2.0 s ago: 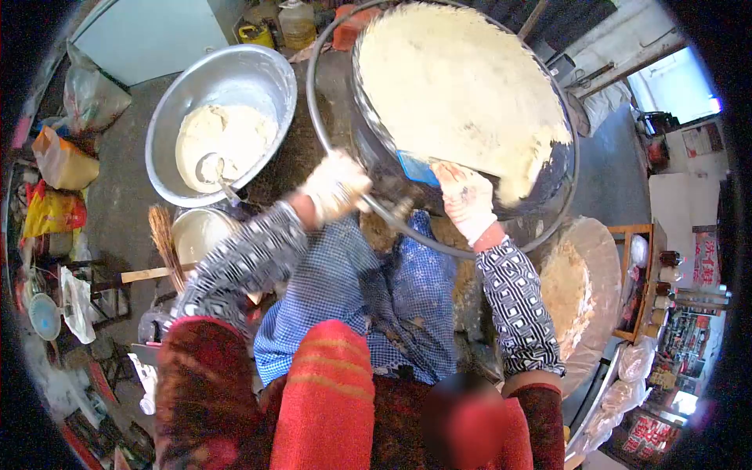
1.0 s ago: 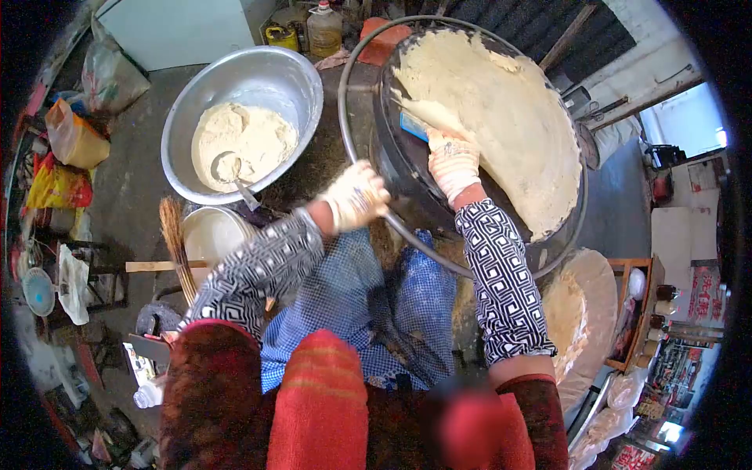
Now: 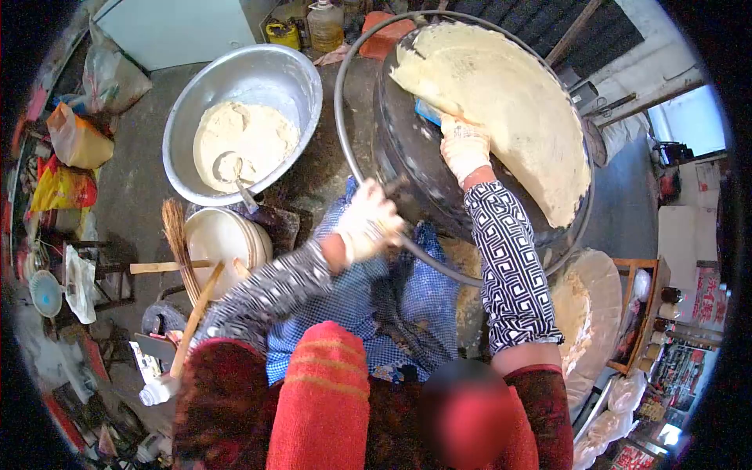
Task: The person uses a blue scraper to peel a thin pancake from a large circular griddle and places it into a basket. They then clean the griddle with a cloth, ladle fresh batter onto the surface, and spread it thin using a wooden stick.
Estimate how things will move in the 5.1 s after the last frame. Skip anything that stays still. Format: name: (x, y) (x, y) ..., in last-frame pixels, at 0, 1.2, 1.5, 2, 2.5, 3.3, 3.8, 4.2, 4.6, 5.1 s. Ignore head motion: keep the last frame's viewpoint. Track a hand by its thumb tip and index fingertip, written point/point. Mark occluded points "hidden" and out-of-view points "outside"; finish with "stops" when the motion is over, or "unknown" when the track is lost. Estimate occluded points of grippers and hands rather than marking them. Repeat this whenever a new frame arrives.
blue scraper: (429, 112) (453, 91) (459, 95) (465, 89) (472, 84) (482, 163) (484, 220) (502, 240) (521, 233) (480, 122)
large thin pancake: (503, 112) (515, 108) (520, 111) (525, 109) (521, 109) (521, 109) (488, 130) (488, 130) (495, 123) (486, 87)
left hand: (395, 243)/(391, 229) (454, 316)/(454, 294) (345, 140)/(352, 115) (451, 318)/(457, 302) (351, 185)/(369, 168) (368, 278)/(368, 242) (373, 284)/(375, 249) (398, 212)/(400, 160) (463, 168)/(466, 160) (577, 160)/(572, 153)
right hand: (449, 134)/(444, 119) (456, 108)/(456, 107) (455, 113)/(454, 109) (470, 108)/(469, 107) (476, 97)/(477, 101) (497, 106)/(500, 102) (490, 243)/(491, 219) (504, 251)/(503, 235) (517, 259)/(518, 240) (486, 150)/(491, 135)

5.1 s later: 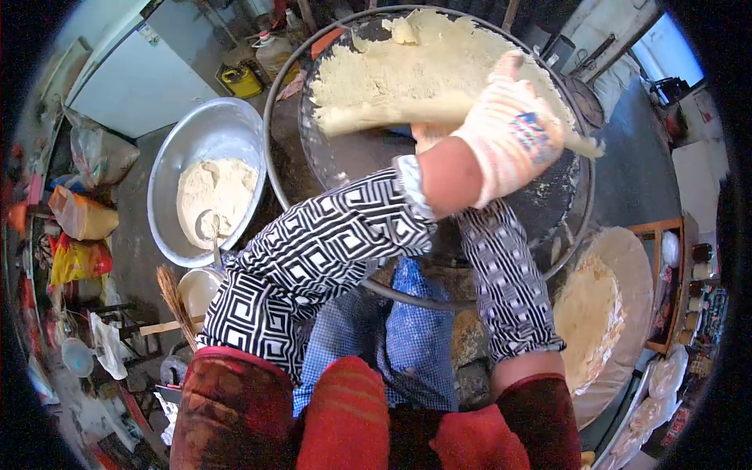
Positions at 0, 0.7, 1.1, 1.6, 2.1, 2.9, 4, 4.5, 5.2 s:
blue scraper: (402, 129) (518, 325) (505, 447) (507, 447) (507, 447) (507, 447) (507, 447) (492, 430) (436, 315)
large thin pancake: (429, 76) (482, 156) (478, 145) (461, 141) (467, 185) (659, 314) (575, 329) stops
left hand: (542, 139)/(534, 131) (421, 250)/(440, 230) (446, 187)/(457, 150) (434, 195)/(426, 151) (447, 273)/(447, 224) (313, 249)/(314, 229) (525, 422)/(536, 414) (424, 436)/(431, 426) (328, 310)/(337, 294)
right hand: (442, 151)/(445, 132) (508, 342)/(514, 327) (485, 452)/(500, 451) (510, 361)/(515, 350) (556, 254)/(552, 244) (669, 351)/(674, 347) (490, 360)/(500, 355) (474, 422)/(494, 434) (473, 299)/(473, 295)

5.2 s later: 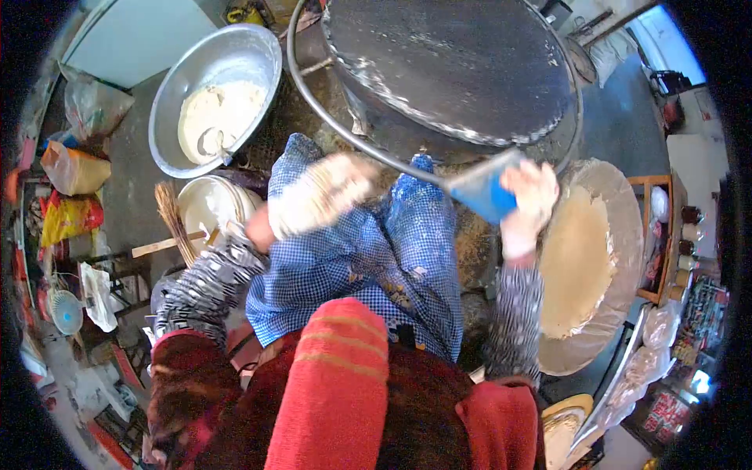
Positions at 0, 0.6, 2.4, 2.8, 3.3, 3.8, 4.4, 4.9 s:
blue scraper: (485, 188) (450, 126) (392, 98) (397, 76) (614, 150) (480, 389) (500, 378) (500, 378)
round griddle with ring handle: (447, 59) (450, 74) (472, 56) stops
left hand: (363, 193)/(372, 176) (285, 26)/(299, 36) (299, 49)/(323, 53) (427, 217)/(430, 217) (356, 228)/(342, 199) (403, 230)/(406, 202) (477, 333)/(489, 316) (470, 325)/(488, 308)
right hand: (506, 188)/(506, 184) (470, 124)/(467, 124) (419, 83)/(417, 80) (426, 83)/(416, 71) (601, 160)/(599, 163) (478, 395)/(484, 396) (482, 358)/(495, 353) (495, 309)/(501, 310)

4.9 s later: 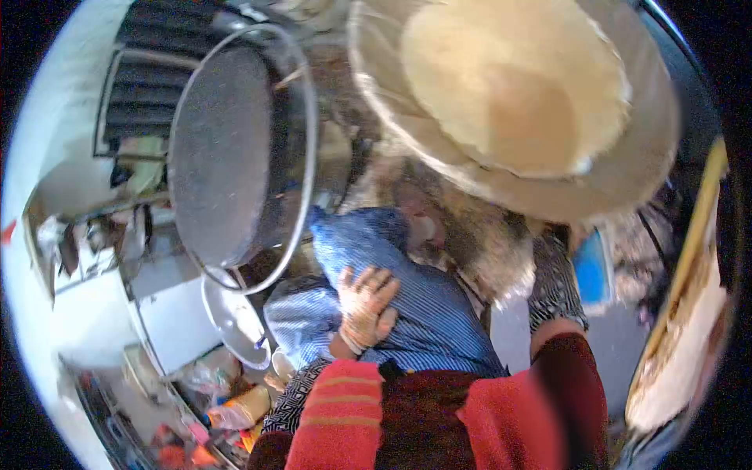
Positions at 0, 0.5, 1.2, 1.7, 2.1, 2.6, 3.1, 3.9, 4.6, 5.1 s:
round griddle with ring handle: (223, 159) (223, 159) (223, 159) (223, 159) (243, 171) (247, 169) (215, 189) (239, 162) (201, 205) (233, 175)
gray square cloth: hidden hidden (270, 207) (215, 215) (221, 212) (237, 179) (209, 222) (214, 251) (208, 223) (193, 166)
left hand: (396, 312)/(398, 282) (395, 315)/(397, 283) (366, 314)/(359, 293) (242, 321)/(224, 309) (250, 287)/(249, 284) (358, 314)/(362, 293) (227, 303)/(230, 294) (309, 262)/(310, 250) (230, 334)/(231, 326) (232, 291)/(220, 274)
right hand: (535, 192)/(545, 181) (523, 206)/(529, 197) (297, 254)/(289, 229) (215, 247)/(208, 226) (222, 242)/(213, 213) (241, 201)/(228, 182) (210, 250)/(199, 231) (217, 276)/(205, 258) (209, 236)/(197, 220) (184, 185)/(185, 163)

